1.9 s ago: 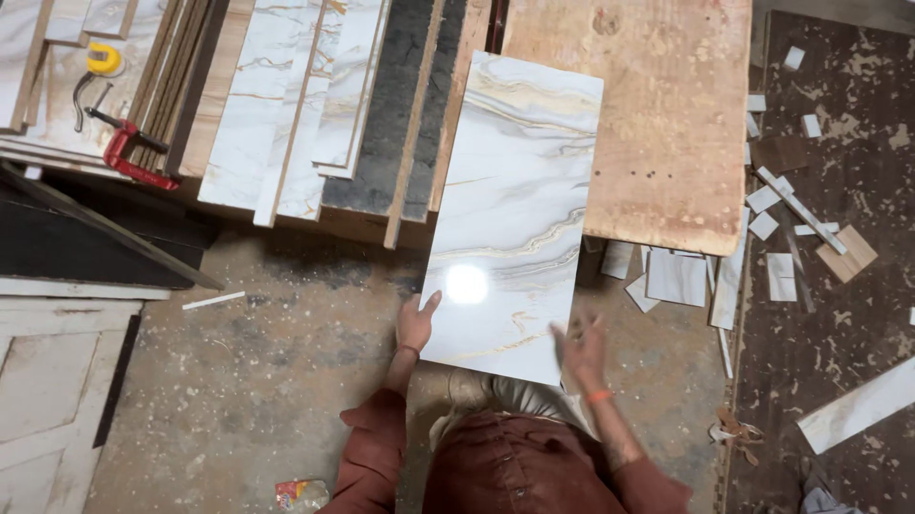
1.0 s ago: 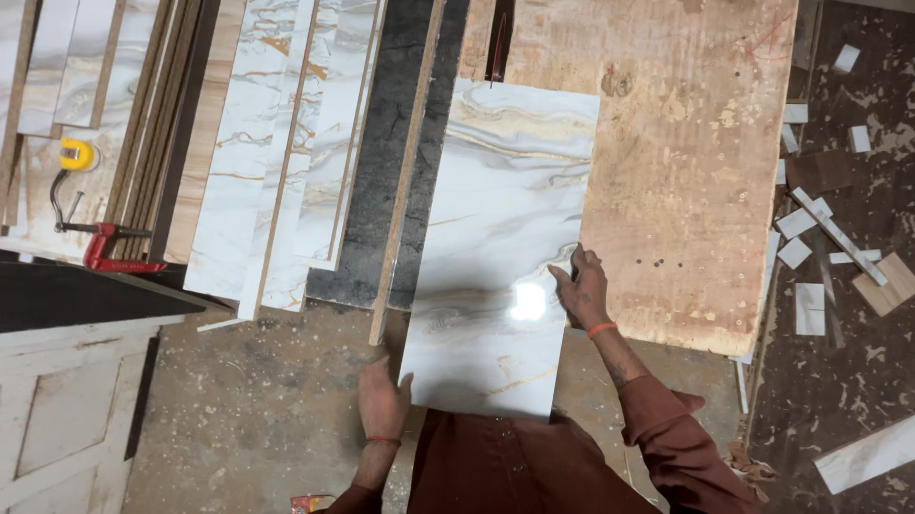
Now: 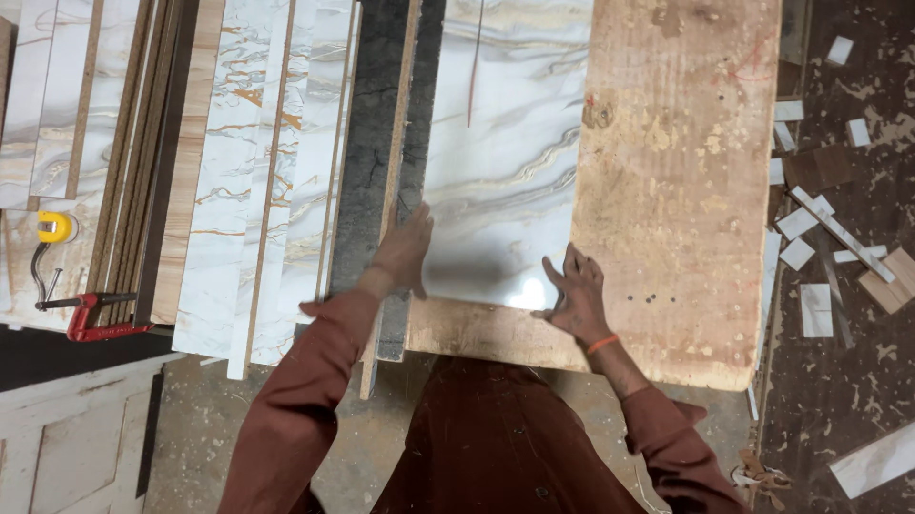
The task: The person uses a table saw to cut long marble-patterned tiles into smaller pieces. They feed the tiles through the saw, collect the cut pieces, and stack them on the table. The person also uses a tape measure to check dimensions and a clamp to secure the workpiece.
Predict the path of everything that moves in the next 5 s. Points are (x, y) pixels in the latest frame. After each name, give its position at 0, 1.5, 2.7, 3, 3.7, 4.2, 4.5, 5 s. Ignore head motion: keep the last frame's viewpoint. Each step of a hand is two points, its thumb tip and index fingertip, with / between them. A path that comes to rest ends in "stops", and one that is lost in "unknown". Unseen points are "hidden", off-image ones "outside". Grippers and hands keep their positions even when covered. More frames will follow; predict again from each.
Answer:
wide grey-veined marble panel: (506, 136) outside (482, 320) (475, 311) (478, 224) (482, 169) (490, 109) (498, 40)
left hand: (420, 301)/(428, 217) (453, 0)/outside (431, 475)/(419, 460) (415, 444)/(409, 443) (411, 353)/(417, 307) (412, 330)/(421, 246) (421, 267)/(430, 179) (429, 164)/(441, 76)
right hand: (532, 320)/(544, 261) (602, 67)/(671, 22) (509, 378)/(548, 319) (497, 357)/(538, 302) (491, 385)/(506, 324) (495, 342)/(504, 281) (501, 283)/(512, 218) (514, 171)/(521, 107)

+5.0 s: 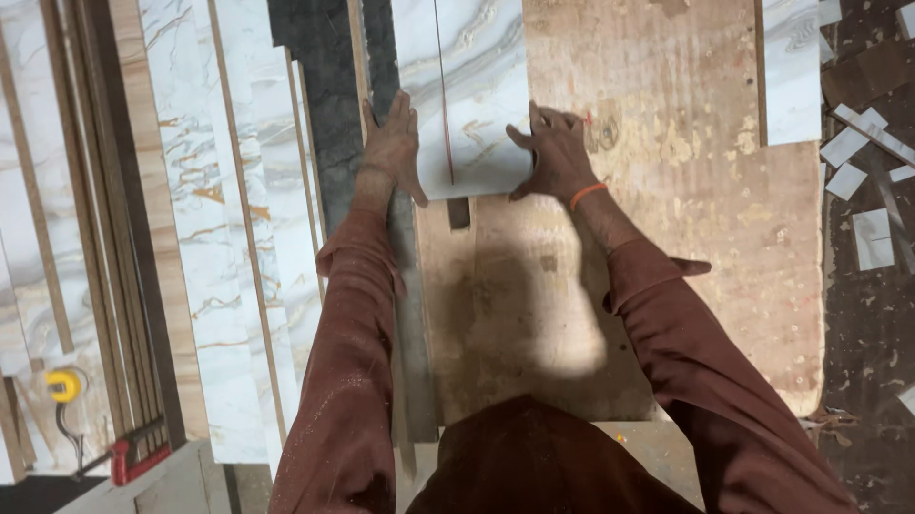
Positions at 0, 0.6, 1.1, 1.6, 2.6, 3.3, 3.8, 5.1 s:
wide grey-veined marble panel: (463, 57) outside (640, 293) (750, 346) (855, 274) hidden hidden hidden
stack of marble strips: (286, 200) (286, 200) (286, 200) (286, 200) (286, 200) (286, 200) (360, 204) (657, 252)
long narrow dark and marble guide rail: (375, 79) (375, 79) (375, 79) (375, 79) (375, 79) (375, 79) (408, 241) (394, 219)
left hand: (418, 211)/(408, 109) (420, 60)/outside (419, 318)/(426, 317) (617, 444)/(616, 424) (536, 371)/(535, 363) (516, 455)/(517, 449) (386, 366)/(329, 338) (634, 398)/(620, 355)
right hand: (513, 204)/(506, 129) (556, 79)/outside (599, 402)/(686, 367) (674, 486)/(772, 479) (722, 360)/(741, 343) (481, 405)/(501, 365) (431, 362)/(443, 328) (657, 258)/(729, 210)

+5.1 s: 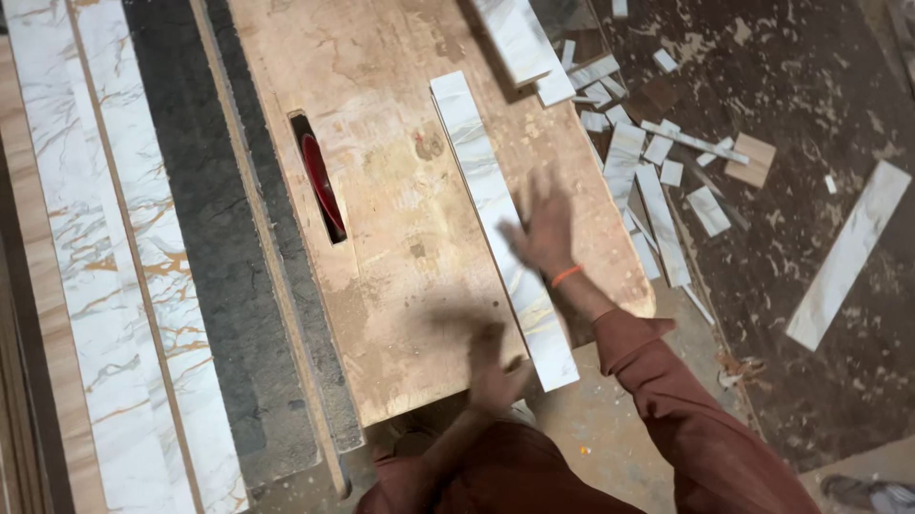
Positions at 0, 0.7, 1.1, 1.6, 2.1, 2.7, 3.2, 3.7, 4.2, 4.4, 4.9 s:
stack of marble strips: (500, 228) (498, 224) (498, 224) (498, 224) (485, 214) (454, 264) stops
long narrow dark and marble guide rail: (272, 243) (278, 216) (264, 268) (219, 333) (192, 358) (213, 262) (106, 332) (37, 402) (27, 385) stops
wide black plank: (222, 243) (222, 243) (222, 243) (222, 243) (222, 243) (222, 243) (222, 243) (222, 243) (222, 243) (222, 243) (261, 285)
long thin marble strip: (122, 271) (122, 271) (122, 271) (122, 271) (122, 271) (122, 271) (122, 271) (122, 271) (134, 362) (136, 366) (139, 352)
left hand: (527, 360)/(503, 324) (413, 392)/(370, 373) (345, 470)/(343, 449) (348, 472)/(357, 471) (298, 472)/(315, 467) (340, 461)/(309, 434) outside/(239, 503) outside outside outside (253, 507)/(257, 504)
right hand: (498, 230)/(532, 180) (351, 361)/(372, 299) (356, 337)/(381, 317) (298, 366)/(335, 316) (498, 336)/(560, 311) (245, 331)/(263, 292) (160, 403)/(174, 328) (180, 433)/(200, 380) (185, 471)/(189, 425) (188, 470)/(195, 421) (357, 405)/(376, 395)

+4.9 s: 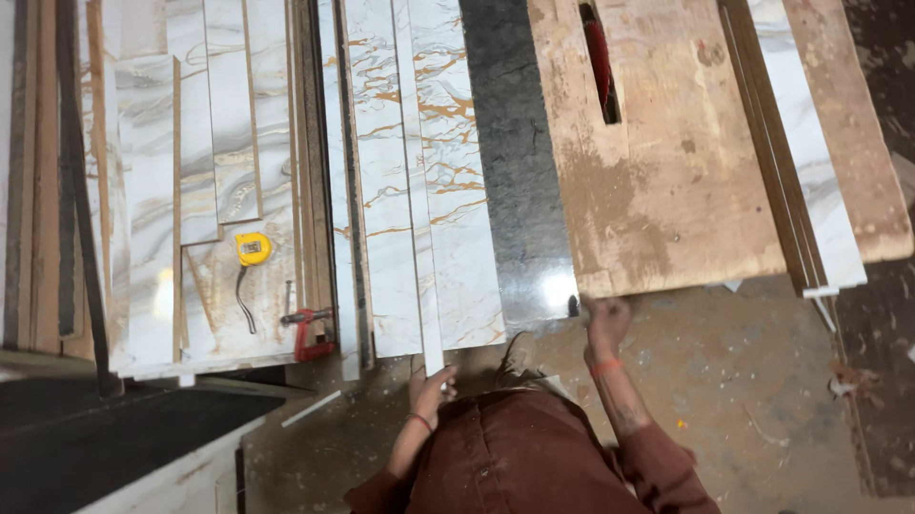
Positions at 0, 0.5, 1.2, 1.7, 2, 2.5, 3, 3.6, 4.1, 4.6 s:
long narrow dark and marble guide rail: (340, 178) (340, 178) (337, 200) (370, 200) (429, 180) (450, 157) (439, 145) stops
wide black plank: (518, 157) (545, 143) (520, 146) (512, 129) stops
wood-grain strip: (346, 148) (346, 148) (346, 148) (346, 148) (346, 148) (346, 148) (323, 163) (328, 138) (149, 215) (82, 254)
gold-veined marble board: (422, 171) (422, 171) (422, 171) (422, 171) (422, 171) (422, 171) (422, 171) (422, 171) (422, 171) (422, 149)
long thin marble strip: (417, 186) (394, 177) (367, 155) stops
left hand: (451, 367)/(449, 367) (405, 366)/(403, 370) (361, 333)/(336, 335) (426, 348)/(392, 336) (500, 356)/(467, 344) (471, 350)/(444, 351) (362, 311)/(358, 316) (387, 290)/(381, 292) (231, 402)/(213, 385) (478, 339)/(444, 310)
right hand: (578, 291)/(590, 289) (589, 308)/(578, 314) (565, 327)/(574, 329) (467, 286)/(464, 267) (427, 246)/(432, 227) (449, 245)/(487, 251) (385, 238)/(395, 242) (333, 173)/(346, 183) (178, 257)/(186, 234) (536, 178)/(585, 134)

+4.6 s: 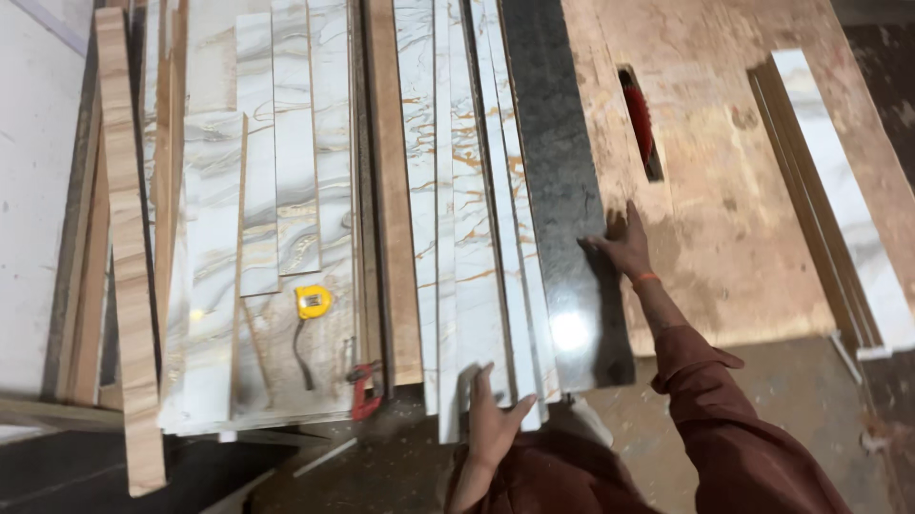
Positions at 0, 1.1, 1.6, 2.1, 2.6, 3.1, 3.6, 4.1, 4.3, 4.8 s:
long narrow dark and marble guide rail: (506, 214) (506, 214) (506, 214) (506, 214) hidden hidden hidden (531, 228) (529, 221) (506, 183)
wide black plank: (565, 186) (525, 174) (528, 206) (544, 206) (455, 240) (418, 258) stops
gold-veined marble board: (479, 207) (459, 190) (477, 223) stops
left hand: (529, 397)/(491, 365) (472, 389)/(434, 381) (547, 374)/(542, 379) (583, 411)/(577, 419) (503, 473)/(496, 469) (433, 479)/(441, 480) (460, 446)/(464, 435) (549, 415)/(552, 414) (538, 408)/(534, 411) (531, 391)/(545, 394)
right hand: (579, 233)/(627, 192) (525, 222)/(558, 179) (549, 256)/(555, 228) (536, 171)/(532, 178) (468, 213)/(462, 205) (448, 279)/(450, 260) (455, 295)/(457, 263) (512, 300)/(546, 248) (512, 290)/(534, 253) (523, 260)/(528, 236)

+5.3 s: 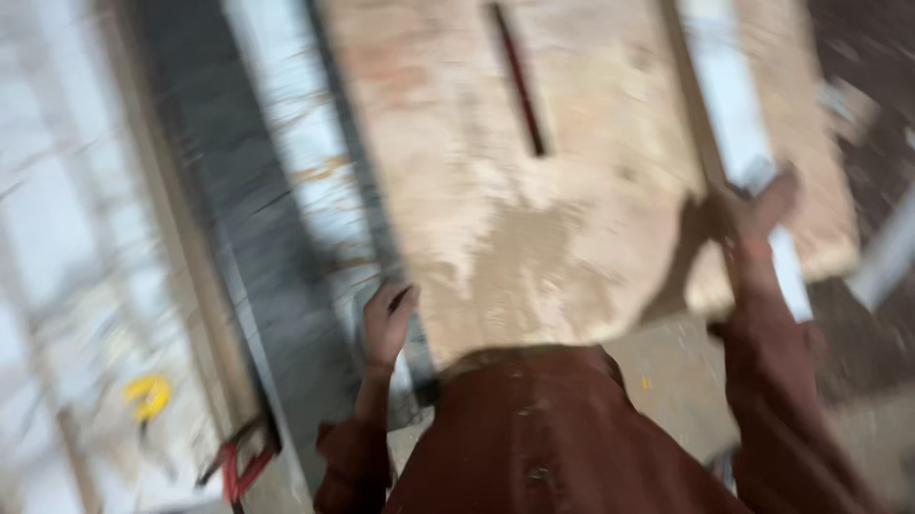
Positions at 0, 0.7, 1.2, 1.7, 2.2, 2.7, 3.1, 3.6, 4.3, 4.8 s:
yellow tape measure: (146, 395) (148, 378) (340, 409) (346, 439) (323, 491) outside (512, 400) (390, 341) (317, 390) (319, 386)
left hand: (411, 292)/(411, 290) (187, 360)/(134, 359) (331, 378)/(334, 378) outside/(63, 513) (71, 507)/(67, 497) outside (124, 447)/(85, 420) (20, 414)/(13, 406) (45, 426)/(48, 429) (41, 430)/(46, 436)
right hand: (710, 178)/(773, 147) (478, 268)/(470, 254) (305, 399)/(293, 384) (371, 402)/(380, 386) (347, 456)/(362, 438) (361, 461)/(377, 449) (489, 384)/(503, 380) (370, 340)/(393, 320) (346, 355)/(362, 343) (344, 351)/(358, 339)

